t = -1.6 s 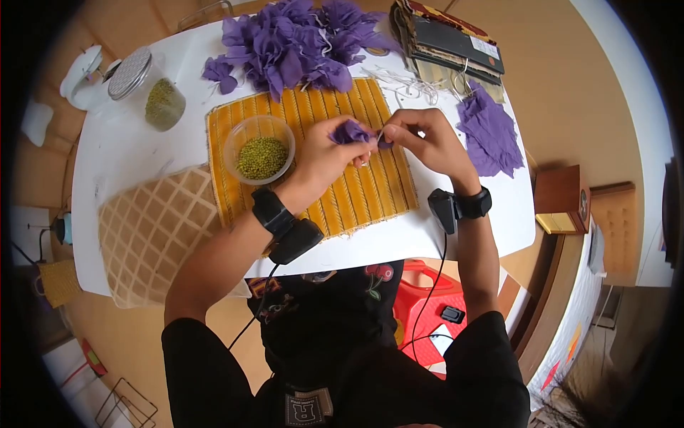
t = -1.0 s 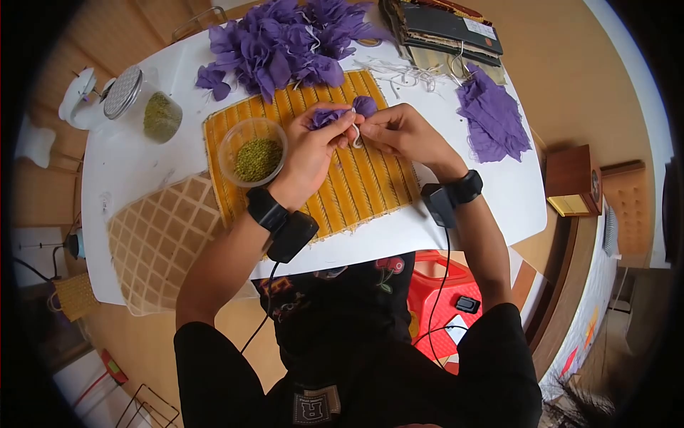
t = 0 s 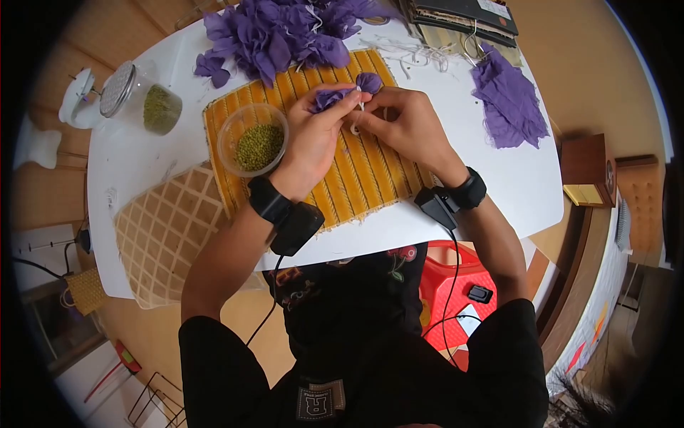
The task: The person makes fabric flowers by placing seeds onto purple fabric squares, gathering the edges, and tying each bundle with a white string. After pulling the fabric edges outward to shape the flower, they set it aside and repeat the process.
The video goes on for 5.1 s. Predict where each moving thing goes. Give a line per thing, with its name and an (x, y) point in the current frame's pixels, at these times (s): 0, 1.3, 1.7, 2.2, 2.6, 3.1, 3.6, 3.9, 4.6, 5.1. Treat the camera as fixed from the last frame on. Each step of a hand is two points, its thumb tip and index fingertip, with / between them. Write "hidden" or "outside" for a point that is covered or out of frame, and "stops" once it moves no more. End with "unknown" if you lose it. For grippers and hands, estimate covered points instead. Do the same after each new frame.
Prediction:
right hand: (357, 119)/(368, 117) (364, 104)/(371, 100) (362, 113)/(369, 110) (365, 112)/(364, 107) (367, 107)/(358, 112) (378, 96)/(369, 95) (398, 75)/(390, 76) (365, 110)/(365, 111) (361, 112)/(368, 107) (365, 115)/(364, 103)

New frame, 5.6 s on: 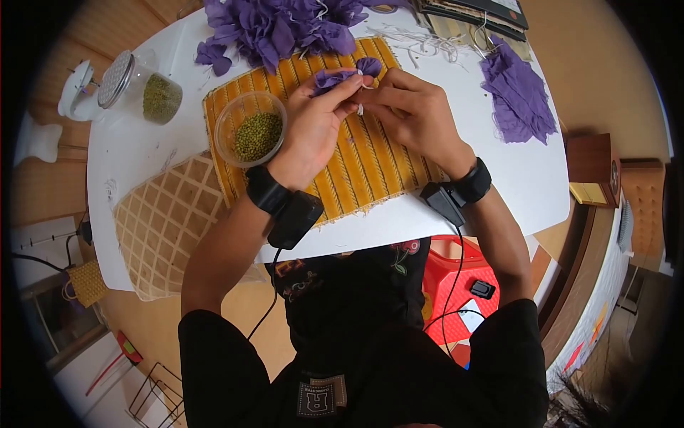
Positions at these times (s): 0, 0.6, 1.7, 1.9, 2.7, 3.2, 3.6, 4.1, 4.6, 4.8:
purple fabric bundle: (344, 76) (343, 76) (347, 77) (350, 80) (347, 78) (347, 79) (346, 79) (348, 79) (365, 90) (367, 89)
white string: (362, 91) (365, 86) (365, 77) (367, 78) (364, 80) (363, 78) (361, 80) (364, 84) (377, 98) (377, 98)
left hand: (353, 80)/(355, 74) (350, 81)/(352, 71) (351, 81)/(353, 71) (355, 84)/(355, 73) (352, 82)/(352, 73) (355, 83)/(354, 73) (353, 84)/(352, 73) (352, 84)/(352, 73) (368, 96)/(369, 83) (370, 97)/(370, 85)
right hand: (371, 109)/(365, 98) (379, 85)/(378, 79) (373, 90)/(375, 88) (374, 89)/(375, 89) (372, 92)/(373, 81) (368, 91)/(368, 86) (374, 89)/(372, 83) (375, 94)/(371, 96) (385, 87)/(378, 81) (387, 81)/(377, 76)

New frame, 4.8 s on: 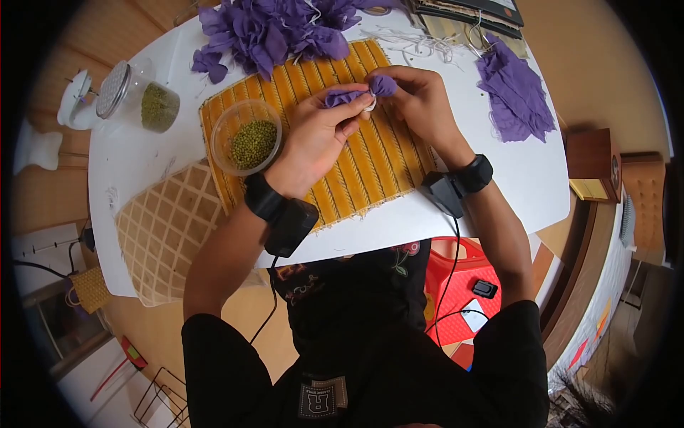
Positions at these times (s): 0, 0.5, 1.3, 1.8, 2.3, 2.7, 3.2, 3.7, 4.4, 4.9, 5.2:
purple fabric bundle: (361, 93) (360, 84) (357, 97) (369, 105) (362, 107) (368, 116) (367, 117) (370, 117) (378, 115) (382, 114) (384, 108)
white string: (372, 102) (373, 106) (374, 100) (366, 92) (360, 89) (362, 95) (362, 98) (363, 96) (373, 97) stops
clear plastic bowl of green seeds: (247, 137) (247, 137) (247, 137) (248, 151) stops
left hand: (364, 101)/(364, 89) (353, 90)/(361, 91) (357, 97)/(371, 101) (369, 110)/(357, 94) (368, 113)/(350, 73) (369, 105)/(357, 108) (361, 110)/(347, 98) (361, 107)/(354, 109) (363, 116)/(354, 121) (370, 124)/(362, 124) (375, 123)/(364, 120)
right hand: (381, 84)/(371, 79) (380, 82)/(365, 78) (372, 90)/(361, 88) (380, 89)/(374, 94) (376, 98)/(370, 101) (376, 99)/(371, 99) (375, 100)/(370, 101) (377, 97)/(372, 98) (391, 87)/(386, 84) (393, 85)/(388, 81) (393, 73)/(389, 70)

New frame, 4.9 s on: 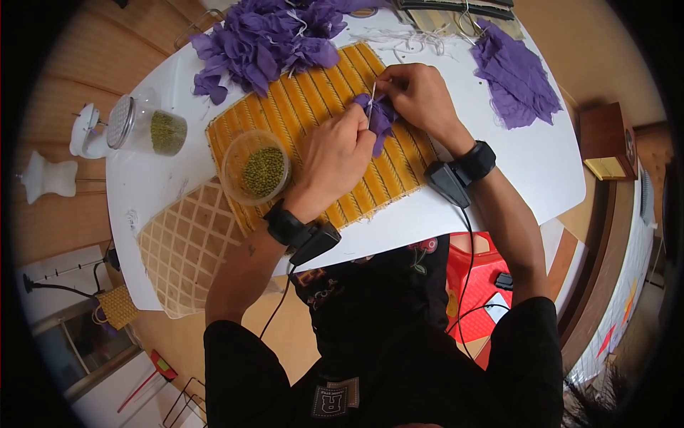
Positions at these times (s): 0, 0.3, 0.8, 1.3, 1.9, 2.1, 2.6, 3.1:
purple fabric bundle: (378, 116) (379, 110) (395, 119) (317, 15) hidden hidden hidden hidden
white string: (372, 103) (369, 100) (395, 89) hidden hidden hidden hidden hidden
clear plastic bowl of green seeds: (256, 167) (256, 167) (256, 167) (257, 167) (258, 167) (293, 136) (327, 129) (329, 143)
purple fabric square: (514, 77) (514, 77) (514, 77) (514, 77) (514, 77) (514, 77) (511, 66) (509, 59)
left hand: (366, 128)/(358, 129) (371, 126)/(360, 124) (366, 117)/(397, 82) (316, 23)/(312, 9) (255, 139)/(248, 136) (279, 111)/(277, 114) (284, 81)/(300, 103) (307, 111)/(307, 121)
right hand: (386, 86)/(381, 82) (384, 73)/(381, 71) (399, 66)/(391, 70) (397, 66)/(390, 77) (397, 68)/(391, 80) (437, 41)/(430, 39) (522, 42)/(525, 48) (530, 27)/(531, 33)

